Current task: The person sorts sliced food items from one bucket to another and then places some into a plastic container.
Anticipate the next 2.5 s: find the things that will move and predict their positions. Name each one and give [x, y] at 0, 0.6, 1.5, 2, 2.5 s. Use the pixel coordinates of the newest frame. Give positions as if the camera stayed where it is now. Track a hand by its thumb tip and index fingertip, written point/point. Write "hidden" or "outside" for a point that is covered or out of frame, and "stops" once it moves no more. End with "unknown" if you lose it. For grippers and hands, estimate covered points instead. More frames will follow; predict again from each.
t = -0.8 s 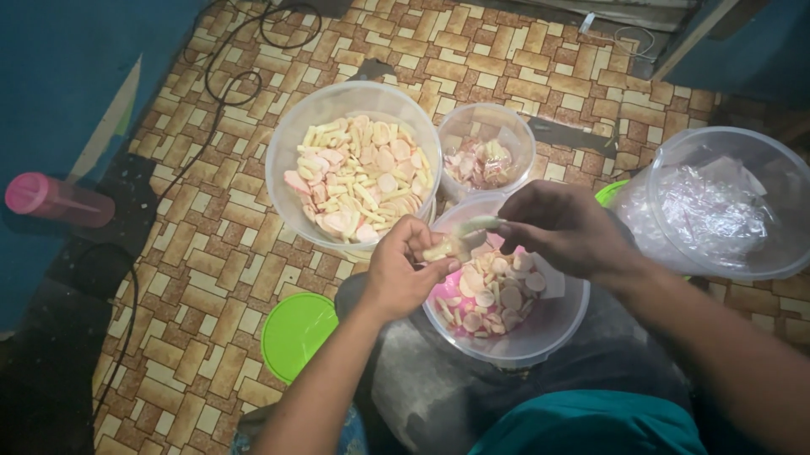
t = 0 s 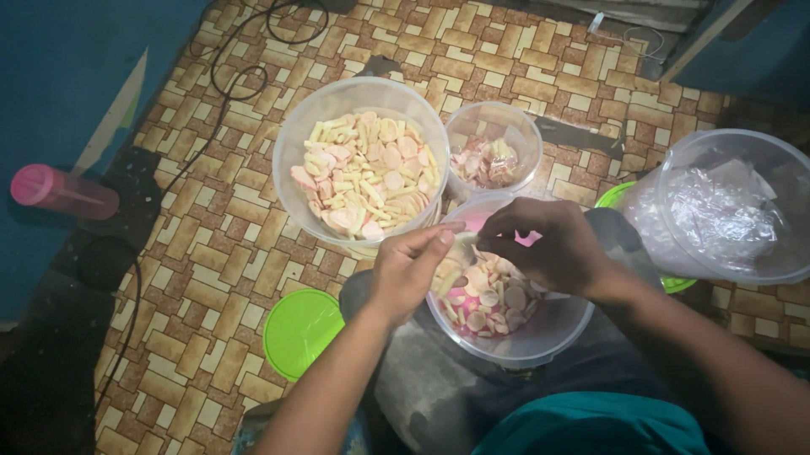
left hand: [450, 230]/[458, 221] [466, 231]/[476, 220] [473, 259]/[471, 227] [457, 249]/[456, 232] [452, 226]/[471, 215]
right hand: [488, 244]/[484, 241] [476, 236]/[482, 231] [471, 237]/[473, 228] [473, 245]/[466, 236] [473, 237]/[464, 232]

